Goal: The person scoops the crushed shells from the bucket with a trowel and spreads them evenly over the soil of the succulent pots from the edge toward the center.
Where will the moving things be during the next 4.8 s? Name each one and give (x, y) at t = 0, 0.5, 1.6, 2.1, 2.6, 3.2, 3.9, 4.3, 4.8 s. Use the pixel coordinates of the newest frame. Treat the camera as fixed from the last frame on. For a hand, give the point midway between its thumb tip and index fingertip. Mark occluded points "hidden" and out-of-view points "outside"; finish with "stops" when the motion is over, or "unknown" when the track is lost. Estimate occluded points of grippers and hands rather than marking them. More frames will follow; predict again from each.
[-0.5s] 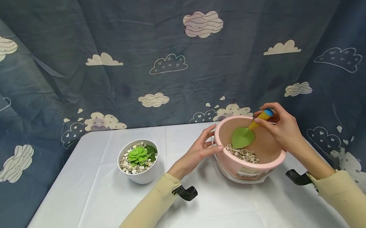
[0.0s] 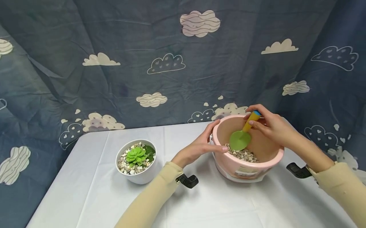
green trowel with yellow handle: (245, 131) (252, 137) (254, 148) (245, 149) (242, 144) (252, 142) (261, 141) (266, 138) (266, 138)
right hand: (252, 118) (258, 125) (255, 130) (248, 128) (249, 125) (268, 122) (284, 127) (293, 124) (296, 125)

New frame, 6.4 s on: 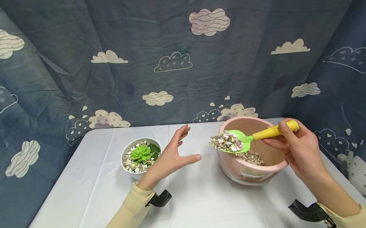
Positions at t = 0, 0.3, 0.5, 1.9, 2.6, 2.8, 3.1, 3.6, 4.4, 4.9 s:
green trowel with yellow handle: (252, 137) (246, 135) (243, 134) (208, 134) (186, 139) (180, 140) (171, 141) (166, 138) (160, 137) (159, 136)
left hand: (200, 139) (189, 138) (182, 138) (140, 147) (140, 155) stops
right hand: (283, 123) (277, 121) (273, 121) (236, 119) (211, 122) (205, 123) (195, 124) (187, 122) (180, 121) (179, 121)

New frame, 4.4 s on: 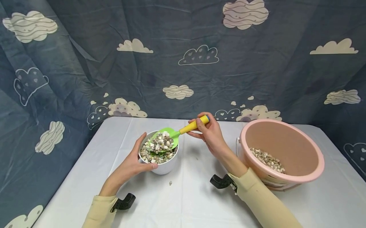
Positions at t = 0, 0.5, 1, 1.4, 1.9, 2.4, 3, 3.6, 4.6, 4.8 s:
green trowel with yellow handle: (179, 132) (178, 132) (181, 128) (186, 126) (186, 126) (185, 125) (185, 125) (185, 126) (189, 128) (189, 129)
right hand: (201, 118) (200, 118) (205, 115) (212, 115) (210, 117) (208, 117) (209, 118) stops

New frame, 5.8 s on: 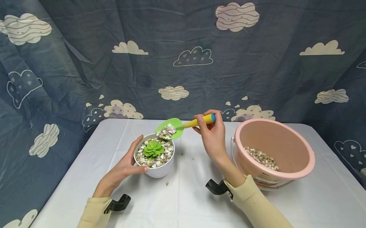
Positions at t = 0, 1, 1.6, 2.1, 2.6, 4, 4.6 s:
green trowel with yellow handle: (184, 126) (177, 125) (177, 125) (177, 126) (180, 128) (248, 121) (295, 116)
right hand: (206, 115) (200, 118) (200, 119) (201, 124) (205, 121) (293, 120) (345, 110)

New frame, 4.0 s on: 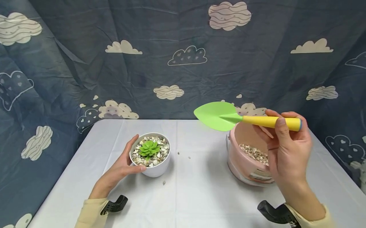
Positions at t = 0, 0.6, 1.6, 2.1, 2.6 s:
green trowel with yellow handle: (242, 118) (287, 113) (270, 143) (264, 149) (259, 148)
right hand: (284, 117) (334, 106) (285, 117) (272, 123) (267, 121)

